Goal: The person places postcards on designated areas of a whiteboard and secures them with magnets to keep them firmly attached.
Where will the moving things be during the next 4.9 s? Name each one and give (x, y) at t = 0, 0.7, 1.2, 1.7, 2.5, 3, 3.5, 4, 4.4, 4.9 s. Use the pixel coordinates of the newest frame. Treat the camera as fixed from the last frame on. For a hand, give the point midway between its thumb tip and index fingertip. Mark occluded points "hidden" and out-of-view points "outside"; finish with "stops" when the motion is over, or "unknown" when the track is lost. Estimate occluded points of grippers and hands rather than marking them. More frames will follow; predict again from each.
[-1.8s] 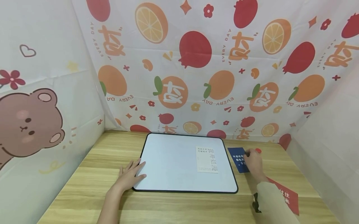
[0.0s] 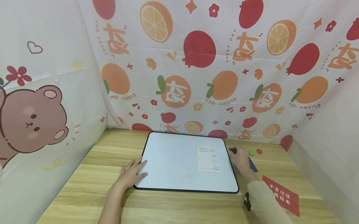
black round magnet: (234, 151) (228, 150) (225, 149) (221, 149) (215, 150) stops
right hand: (223, 151) (217, 150) (214, 150) (209, 149) (203, 151) (202, 153) (205, 151) (217, 150) (227, 153) (238, 159)

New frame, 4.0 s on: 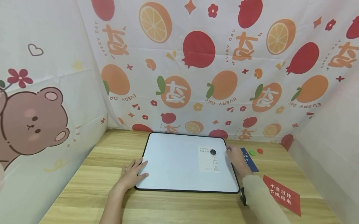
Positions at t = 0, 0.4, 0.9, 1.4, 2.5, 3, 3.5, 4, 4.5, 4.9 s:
dark blue postcard: (247, 160) (247, 160) (247, 160) (243, 160) (243, 162) (243, 160) (244, 159) (244, 158) (242, 155) (238, 153)
right hand: (218, 150) (227, 153) (238, 159) (240, 162) (244, 164) (245, 160) (246, 159) (246, 157) (243, 156) (239, 154)

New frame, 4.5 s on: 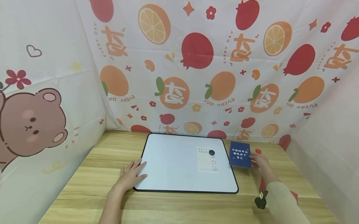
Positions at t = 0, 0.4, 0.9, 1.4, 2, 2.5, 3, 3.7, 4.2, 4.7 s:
dark blue postcard: (240, 154) (236, 153) (231, 153) (228, 152) (223, 151) (221, 150) (218, 150) (214, 149) (209, 149) (204, 151)
right hand: (242, 156) (237, 154) (233, 153) (228, 152) (225, 151) (222, 150) (219, 149) (214, 149) (209, 150) (205, 152)

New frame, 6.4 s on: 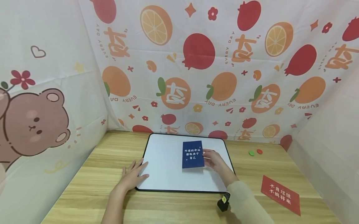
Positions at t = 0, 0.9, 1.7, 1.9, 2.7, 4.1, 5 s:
dark blue postcard: (193, 154) (187, 156) (185, 158) stops
right hand: (193, 153) (188, 154) (185, 157) (185, 158) (185, 160) (229, 145) (240, 156)

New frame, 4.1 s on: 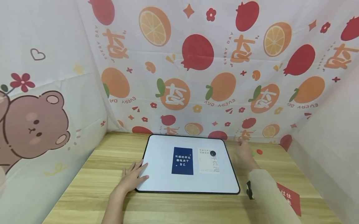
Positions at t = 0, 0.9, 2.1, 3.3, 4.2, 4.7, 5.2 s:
green round magnet: hidden hidden (249, 158) (247, 154) (239, 152) (235, 150) (232, 149)
right hand: (229, 145) (240, 156) (241, 161) (237, 157) (229, 154) (224, 153) (220, 150)

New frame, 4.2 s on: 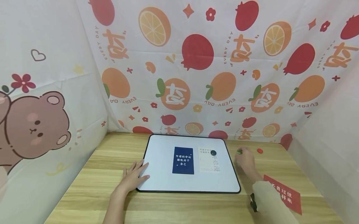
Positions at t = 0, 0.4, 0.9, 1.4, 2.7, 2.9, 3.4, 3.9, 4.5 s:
green round magnet: (240, 151) (235, 150) (232, 148) (228, 147) (217, 147) (215, 148) (211, 147) (206, 146) (201, 147)
right hand: (229, 154) (225, 152) (221, 150) (216, 149) (205, 149) (203, 149) (199, 148) (194, 147) (190, 147)

